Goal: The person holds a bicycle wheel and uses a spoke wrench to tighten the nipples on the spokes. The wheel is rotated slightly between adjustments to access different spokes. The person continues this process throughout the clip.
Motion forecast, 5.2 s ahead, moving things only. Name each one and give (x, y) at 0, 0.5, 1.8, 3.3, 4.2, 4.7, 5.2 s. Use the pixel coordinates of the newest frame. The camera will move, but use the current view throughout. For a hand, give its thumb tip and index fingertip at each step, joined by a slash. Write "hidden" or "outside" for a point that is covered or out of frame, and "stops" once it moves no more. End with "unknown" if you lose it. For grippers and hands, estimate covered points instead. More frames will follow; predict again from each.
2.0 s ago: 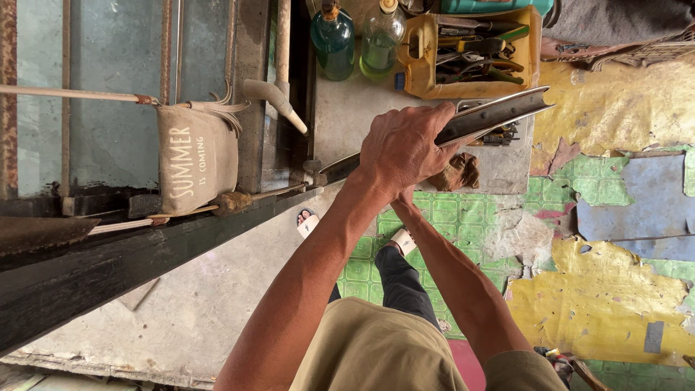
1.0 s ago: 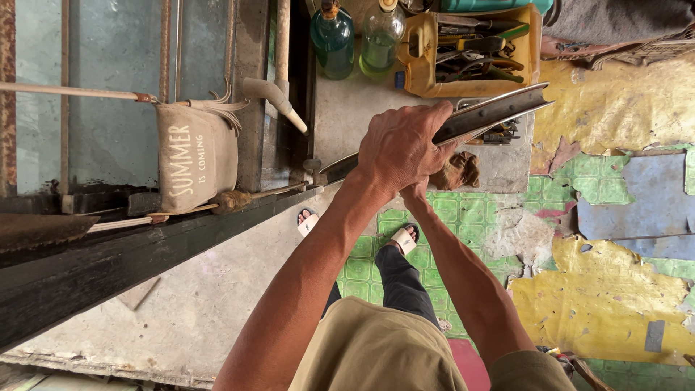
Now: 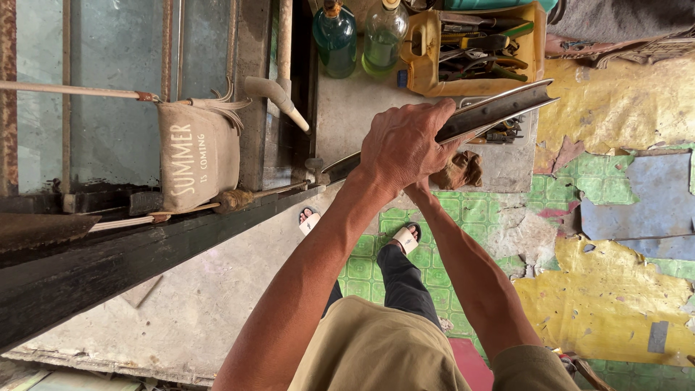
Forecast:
left hand: (456, 144)/(444, 122) (461, 137)/(450, 105) (457, 136)/(439, 115) (457, 131)/(441, 108) (454, 138)/(437, 119) (455, 139)/(436, 122) (453, 138)/(438, 115)
right hand: (387, 150)/(397, 138) (386, 149)/(395, 137) (383, 159)/(387, 141) (382, 164)/(382, 151) (379, 152)/(399, 136) (383, 155)/(397, 146) (378, 154)/(388, 144)

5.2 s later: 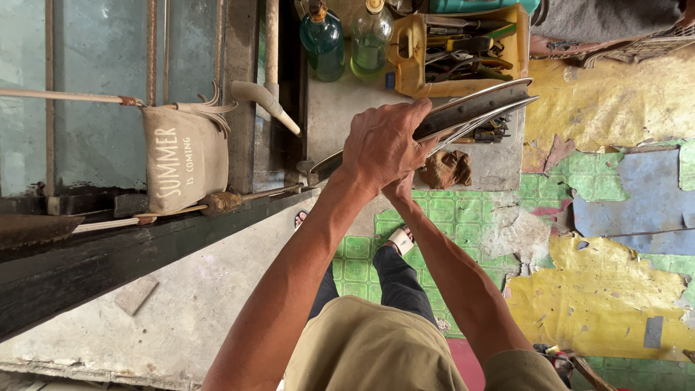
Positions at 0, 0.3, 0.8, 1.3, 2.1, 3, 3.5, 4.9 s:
spoked metal bicycle wheel: (424, 128) (423, 126) (421, 121) (422, 120) (421, 115) (422, 111) stops
small metal spoke wrench: hidden hidden hidden hidden (405, 170) (401, 167) (397, 173) (390, 169)
left hand: (438, 137)/(423, 115) (439, 136)/(424, 116) (437, 129)/(423, 103) (444, 116)/(425, 100) (440, 111)/(420, 100) (439, 106)/(414, 95) (441, 104)/(414, 96) (434, 107)/(411, 96)
right hand: (369, 155)/(378, 145) (374, 153)/(382, 146) (377, 161)/(382, 156) (375, 154)/(389, 161) (390, 153)/(399, 166) (391, 149)/(396, 154) (395, 164)/(394, 156) (380, 172)/(388, 150)

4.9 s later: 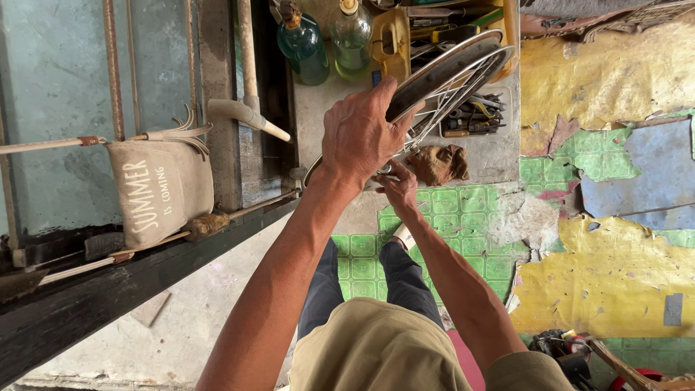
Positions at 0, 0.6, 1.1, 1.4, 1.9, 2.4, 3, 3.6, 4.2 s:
right hand: (376, 173)/(382, 149) (375, 167)/(383, 151) (385, 157)/(376, 167) (389, 152)/(379, 165) (387, 152)/(379, 166) (384, 152)/(378, 163) (375, 161)/(377, 169) (376, 159)/(375, 165) (378, 157)/(377, 154)

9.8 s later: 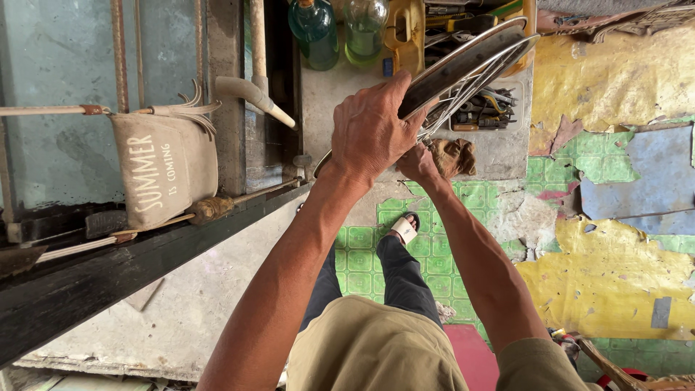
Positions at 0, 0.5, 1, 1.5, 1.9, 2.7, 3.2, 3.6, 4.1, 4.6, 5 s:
right hand: (386, 147)/(385, 143) (388, 145)/(390, 145) (390, 141)/(394, 151) (385, 146)/(390, 155) (382, 143)/(395, 146) (381, 147)/(392, 143) (385, 145)/(390, 139) (387, 150)/(390, 141) (392, 146)/(395, 145) (392, 140)/(398, 148) (386, 142)/(397, 159)

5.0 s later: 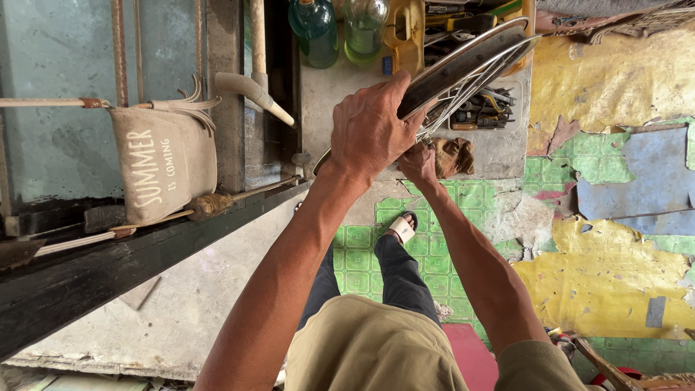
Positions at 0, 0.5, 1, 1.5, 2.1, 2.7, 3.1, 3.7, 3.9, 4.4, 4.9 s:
right hand: (385, 141)/(396, 158) (397, 147)/(396, 143) (390, 145)/(392, 153) (387, 150)/(393, 152) (394, 147)/(393, 153) (397, 149)/(394, 152) (395, 147)/(396, 152) (389, 142)/(397, 146) (390, 140)/(392, 146) (387, 145)/(390, 145) (388, 143)/(389, 136)

